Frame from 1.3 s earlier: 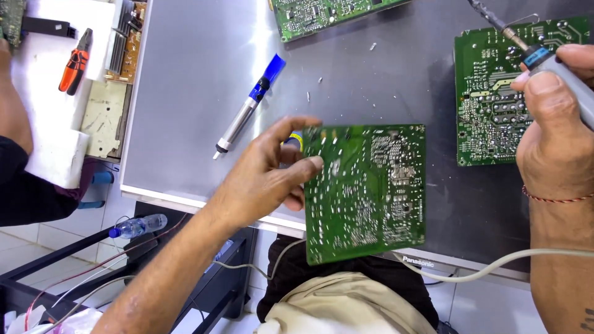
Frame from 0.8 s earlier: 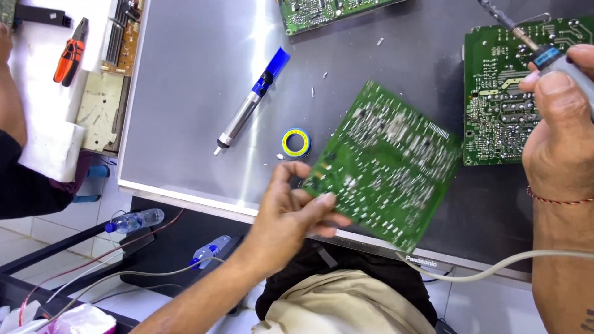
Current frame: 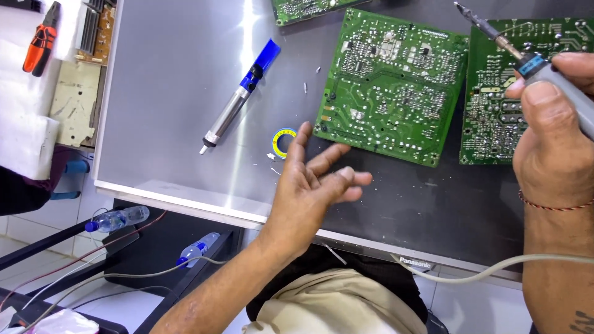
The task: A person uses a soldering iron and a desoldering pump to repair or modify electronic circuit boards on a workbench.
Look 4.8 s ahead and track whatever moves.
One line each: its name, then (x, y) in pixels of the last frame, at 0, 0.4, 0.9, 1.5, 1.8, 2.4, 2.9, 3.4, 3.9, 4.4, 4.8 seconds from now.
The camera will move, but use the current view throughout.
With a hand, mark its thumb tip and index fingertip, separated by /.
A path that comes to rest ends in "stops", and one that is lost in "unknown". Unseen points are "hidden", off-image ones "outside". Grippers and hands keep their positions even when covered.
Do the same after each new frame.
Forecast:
green circuit board: (392, 87) (392, 87) (391, 87) (372, 78) stops
grey soldering iron: (536, 71) (546, 113) (533, 227) (505, 218) (499, 232) (526, 177) (508, 183) (506, 183) (481, 215) (485, 214) (503, 198)
left hand: (347, 172)/(307, 124) (321, 160)/(318, 122) (373, 170)/(407, 74) (372, 158)/(375, 66) (377, 149)/(377, 63) stops
right hand: (539, 87)/(559, 60) (580, 127)/(567, 109) (557, 240)/(558, 222) (515, 220)/(522, 212) (490, 216)/(504, 213) (547, 177)/(542, 189) (520, 182)/(526, 176) (514, 179)/(522, 174) (454, 198)/(468, 193) (464, 198)/(477, 195) (499, 188)/(514, 192)

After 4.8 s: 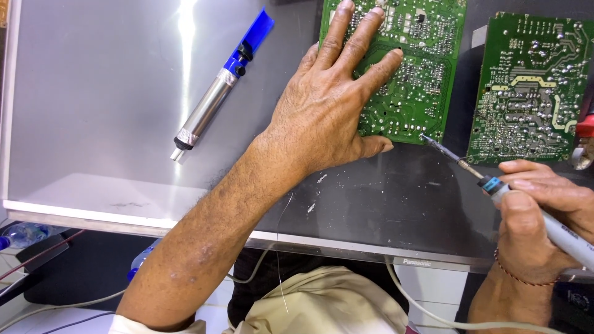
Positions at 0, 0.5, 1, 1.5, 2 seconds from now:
grey soldering iron: (515, 201) (517, 189) (519, 194) (516, 224) (509, 228)
right hand: (513, 193)/(526, 196) (527, 181)/(516, 193) (530, 191)/(536, 189) (514, 205)/(517, 215) (502, 205)/(507, 212)

